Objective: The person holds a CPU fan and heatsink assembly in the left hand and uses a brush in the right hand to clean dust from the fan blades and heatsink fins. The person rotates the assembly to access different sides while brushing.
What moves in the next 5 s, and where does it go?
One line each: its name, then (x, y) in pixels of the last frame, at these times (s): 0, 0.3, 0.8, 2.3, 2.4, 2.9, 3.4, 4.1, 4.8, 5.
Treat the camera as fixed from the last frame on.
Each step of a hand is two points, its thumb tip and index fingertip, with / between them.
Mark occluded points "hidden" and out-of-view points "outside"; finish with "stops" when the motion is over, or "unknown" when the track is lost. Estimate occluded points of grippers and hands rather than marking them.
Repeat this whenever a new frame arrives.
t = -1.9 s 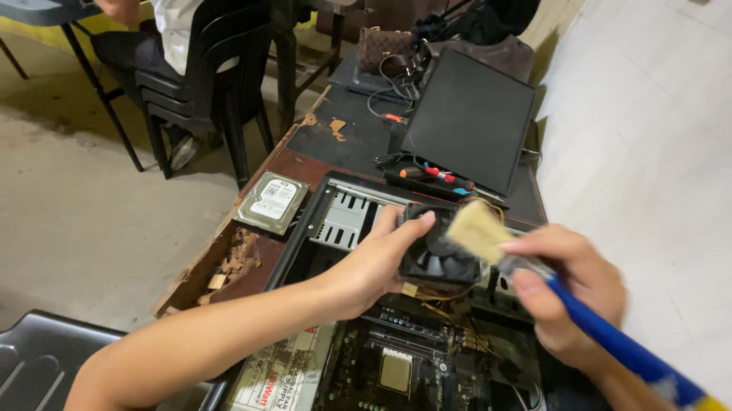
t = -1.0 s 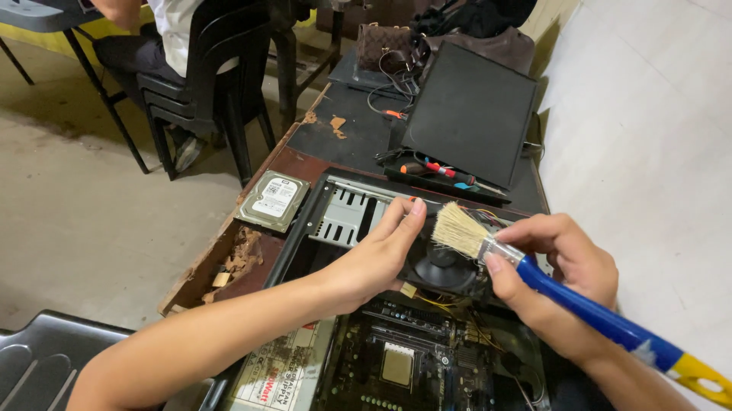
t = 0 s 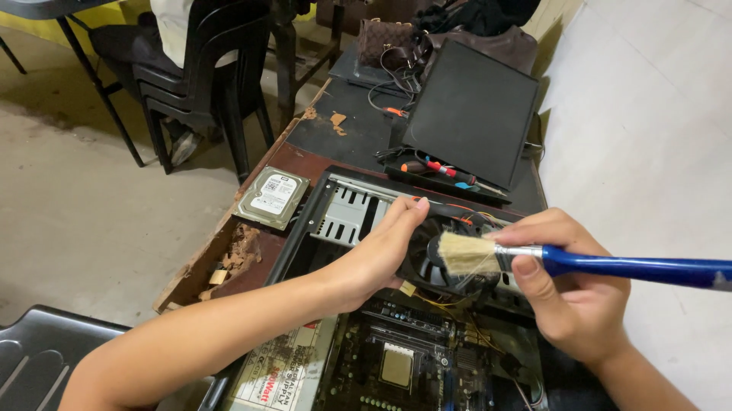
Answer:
black CPU fan with heatsink: (439, 256) (438, 256) (440, 252) (442, 271) (435, 272) (436, 269) (441, 238) (461, 228) (431, 219) (421, 214)
paintbrush with blue and yellow handle: (583, 264) (579, 275) (590, 256) (585, 237) (572, 244) (573, 231) (609, 243) (603, 262) (606, 274) (568, 310)
left hand: (425, 199)/(429, 229) (425, 202)/(427, 232) (422, 204)/(414, 236) (433, 214)/(421, 243) (435, 214)/(425, 243) (432, 211)/(421, 241) (421, 197)/(440, 217) (444, 221)/(420, 211) (436, 212)/(429, 198) (406, 190)/(402, 203)
right hand: (518, 256)/(502, 242) (505, 266)/(492, 254) (494, 256)/(479, 243) (504, 225)/(499, 215) (494, 251)/(481, 241) (479, 251)/(474, 249) (529, 219)/(520, 207) (544, 218)/(544, 184) (573, 254)/(570, 211) (523, 293)/(506, 250)

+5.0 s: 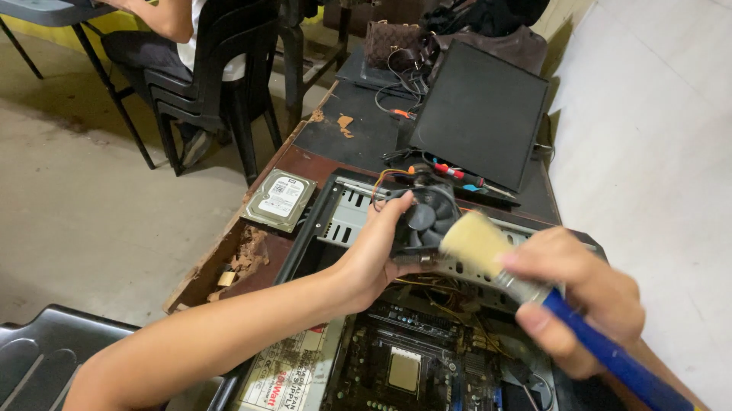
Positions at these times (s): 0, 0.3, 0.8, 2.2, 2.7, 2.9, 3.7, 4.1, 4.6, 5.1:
black CPU fan with heatsink: (426, 221) (433, 217) (429, 202) (427, 206) (429, 213) (428, 214) (434, 215) (431, 210) (443, 247) (448, 263)
paintbrush with blue and yellow handle: (575, 324) (576, 328) (543, 329) (542, 332) (541, 352) (541, 351) (526, 337) (563, 324) (610, 317) (617, 309)
left hand: (411, 198)/(407, 210) (423, 198)/(414, 201) (410, 184)/(406, 177) (400, 187)/(413, 193) (399, 193)/(421, 198) (398, 195)/(417, 201) (405, 190)/(425, 190) (404, 189)/(418, 195) (431, 205)/(441, 222) (438, 213)/(438, 206)
right hand: (529, 305)/(512, 260) (520, 296)/(509, 269) (498, 318)/(477, 299) (496, 302)/(486, 265) (494, 318)/(476, 294) (491, 306)/(474, 291) (476, 301)/(450, 292) (498, 289)/(471, 273) (535, 274)/(514, 267) (546, 259)/(514, 284)

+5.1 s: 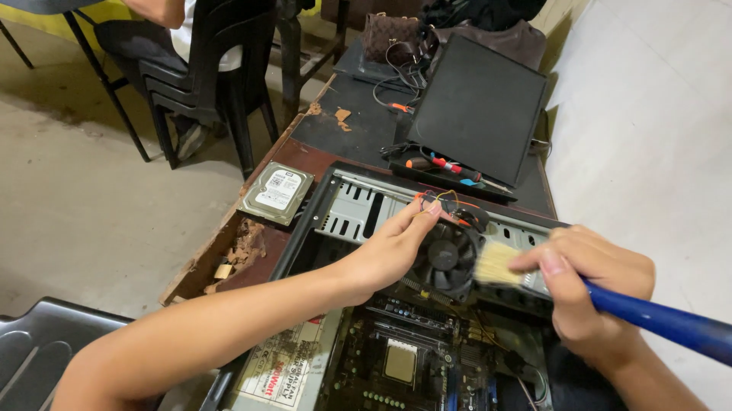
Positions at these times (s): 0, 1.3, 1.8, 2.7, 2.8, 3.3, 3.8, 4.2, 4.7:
black CPU fan with heatsink: (445, 257) (445, 275) (442, 276) (436, 280) (442, 282) (438, 280) (443, 274) (443, 270) (439, 280)
paintbrush with blue and yellow handle: (612, 301) (566, 326) (611, 315) (569, 305) (590, 308) (578, 313) (577, 319) (584, 322) (606, 322)
left hand: (436, 207)/(435, 201) (440, 213)/(460, 238) (440, 222)/(454, 245) (445, 224)/(450, 248) (449, 226)/(448, 252) (453, 222)/(449, 248) (455, 225)/(444, 247) (448, 218)/(432, 242) (451, 226)/(443, 250)
right hand: (542, 252)/(510, 278) (491, 288)/(473, 289) (530, 284)/(519, 313) (469, 280)/(472, 301) (482, 275)/(501, 301) (488, 276)/(470, 293) (502, 263)/(497, 277) (505, 250)/(499, 273) (504, 274)/(480, 293)

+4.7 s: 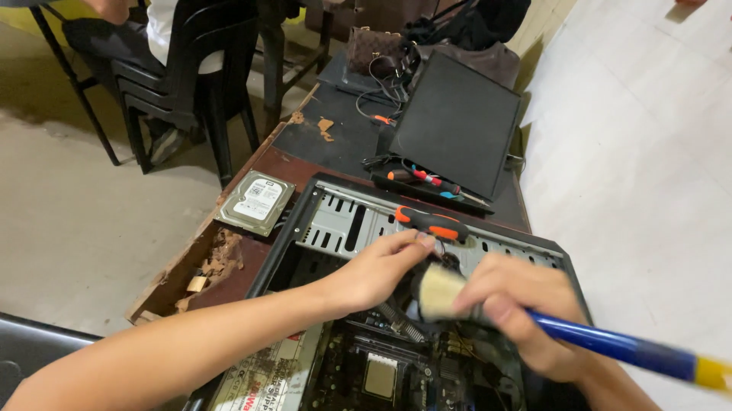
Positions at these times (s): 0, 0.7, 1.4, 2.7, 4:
black CPU fan with heatsink: (421, 292) (426, 290) (425, 293) (423, 288) (421, 254)
paintbrush with blue and yellow handle: (578, 333) (561, 332) (561, 314) (571, 316) (588, 262)
left hand: (433, 239)/(425, 263) (435, 233)/(424, 263) (430, 238)/(438, 263) (432, 234)/(440, 257) (402, 201)/(426, 220)
right hand: (484, 288)/(461, 306) (497, 302)/(464, 310) (483, 291)/(464, 317) (488, 283)/(469, 308) (508, 239)/(516, 230)

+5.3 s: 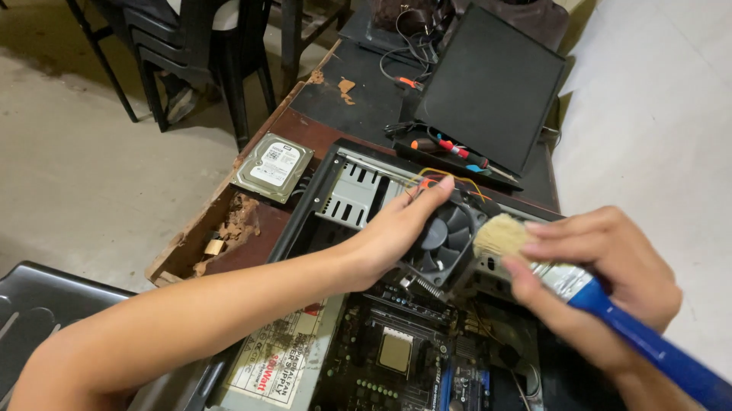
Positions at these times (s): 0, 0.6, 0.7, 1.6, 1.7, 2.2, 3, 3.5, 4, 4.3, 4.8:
black CPU fan with heatsink: (438, 241) (431, 228) (431, 226) (438, 226) (439, 224) (432, 224) (436, 228) stops
paintbrush with blue and yellow handle: (609, 313) (586, 336) (595, 326) (622, 314) (630, 311) (603, 310) (614, 319) (632, 322) (570, 351) (608, 301) (619, 278)
left hand: (452, 181)/(462, 211) (438, 170)/(459, 208) (436, 170)/(455, 203) (437, 167)/(453, 203) (440, 169)/(451, 200) (435, 167)/(451, 206) (439, 171)/(455, 203) (440, 176)/(449, 216) (440, 177)/(453, 204) (441, 174)/(452, 193) (444, 178)/(449, 193)
right hand: (507, 268)/(528, 253) (480, 307)/(487, 298) (479, 295)/(489, 291) (503, 281)/(520, 281) (508, 287)/(521, 281) (476, 282)/(487, 274) (485, 280)/(498, 269) (525, 274)/(529, 252) (480, 313)/(474, 284) (505, 253)/(518, 231) (517, 238)/(524, 223)

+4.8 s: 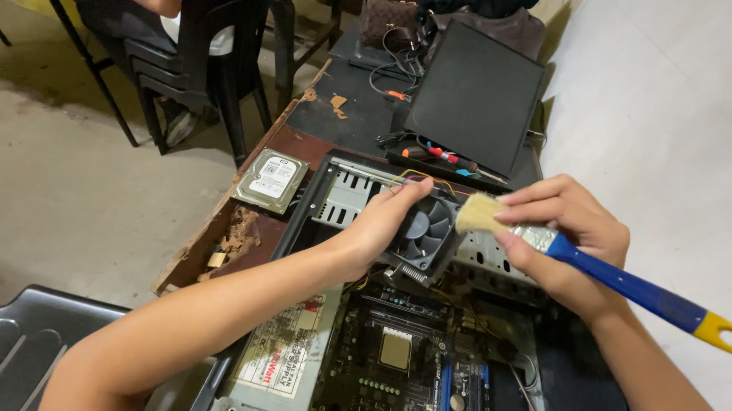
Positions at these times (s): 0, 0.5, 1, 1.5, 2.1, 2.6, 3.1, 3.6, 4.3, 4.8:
black CPU fan with heatsink: (423, 234) (430, 251) (428, 250) (429, 261) (427, 263) (429, 264) (430, 262) (424, 257) stops
paintbrush with blue and yellow handle: (590, 266) (558, 304) (552, 311) (558, 301) (536, 315) (564, 311) (539, 323) (498, 332) (509, 332) (540, 327)
left hand: (428, 185)/(436, 199) (435, 190)/(427, 209) (431, 194)/(424, 211) (439, 204)/(424, 218) (444, 210)/(430, 220) (442, 210)/(428, 226) (445, 209)/(430, 221) (437, 199)/(423, 211) (436, 199)/(423, 216) (435, 198)/(423, 218)
right hand: (498, 235)/(503, 222) (470, 264)/(492, 247) (454, 298)/(471, 292) (455, 324)/(479, 329) (454, 279)/(465, 274) (455, 312)/(479, 318) (460, 295)/(474, 292) (442, 284)/(459, 285) (446, 288)/(459, 285) (454, 300)/(468, 299)

